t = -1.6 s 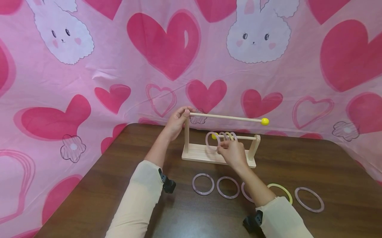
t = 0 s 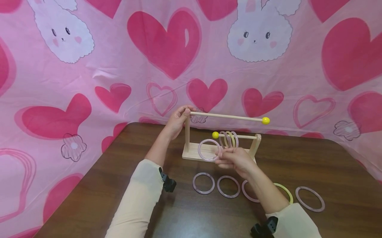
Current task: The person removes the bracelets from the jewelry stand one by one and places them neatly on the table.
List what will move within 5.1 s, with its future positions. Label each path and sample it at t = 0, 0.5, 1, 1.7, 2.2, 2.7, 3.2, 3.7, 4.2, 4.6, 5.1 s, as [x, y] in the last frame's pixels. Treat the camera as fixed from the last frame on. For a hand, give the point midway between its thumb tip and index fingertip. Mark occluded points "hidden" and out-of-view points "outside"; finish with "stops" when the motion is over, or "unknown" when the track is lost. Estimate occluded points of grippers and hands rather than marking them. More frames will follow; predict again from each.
light pink bracelet: [209, 150] [208, 157] [206, 165] [205, 179] [203, 194] [204, 205] [204, 208] [205, 214] stops
right hand: [218, 156] [217, 163] [215, 170] [215, 184] [215, 196] [214, 205] [215, 208] [216, 211] [216, 211] [218, 204] [214, 193]

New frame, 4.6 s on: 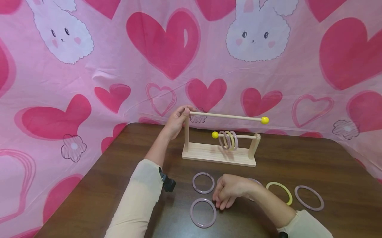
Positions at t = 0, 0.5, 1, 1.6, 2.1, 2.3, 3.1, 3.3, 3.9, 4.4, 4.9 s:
right hand: [218, 203] [214, 193] [213, 181] [215, 163] [223, 151] [226, 147] [233, 142] [231, 144] [227, 147] stops

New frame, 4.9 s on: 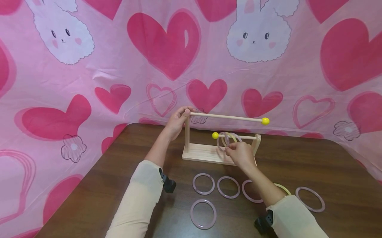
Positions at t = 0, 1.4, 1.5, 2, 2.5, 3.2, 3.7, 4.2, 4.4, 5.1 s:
pale purple bracelet: [223, 141] [218, 139] [217, 139] [214, 142] [213, 145] [216, 151] [221, 154] [224, 161] [225, 163] [228, 174]
right hand: [227, 148] [224, 146] [223, 147] [220, 150] [220, 153] [223, 160] [229, 164] [232, 170] [233, 173] [240, 182]

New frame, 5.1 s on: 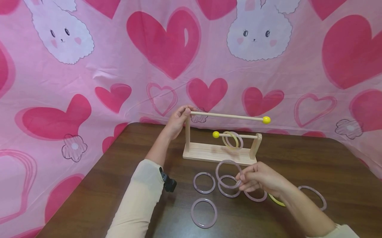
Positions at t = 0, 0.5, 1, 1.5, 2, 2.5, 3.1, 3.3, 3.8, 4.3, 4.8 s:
pale purple bracelet: [229, 174] [230, 184] [233, 194] [236, 207] [236, 214] [237, 216] [236, 216] stops
right hand: [240, 182] [245, 194] [247, 199] [249, 210] [251, 214] [252, 217] [251, 216] [251, 216] [250, 213] stops

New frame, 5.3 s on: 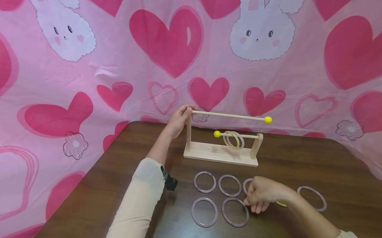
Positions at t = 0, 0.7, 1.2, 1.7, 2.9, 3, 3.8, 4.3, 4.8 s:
right hand: [248, 208] [242, 182] [239, 166] [239, 151] [239, 146] stops

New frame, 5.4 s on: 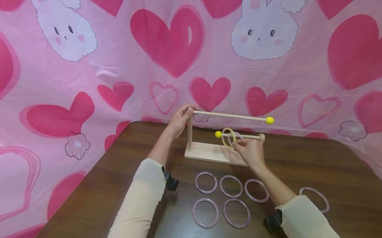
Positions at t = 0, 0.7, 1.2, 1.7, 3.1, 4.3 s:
pale yellow bracelet: [229, 138] [226, 137] [224, 137] [222, 137] [232, 141] [243, 147]
right hand: [235, 143] [232, 143] [231, 143] [230, 143] [242, 149] [254, 153]

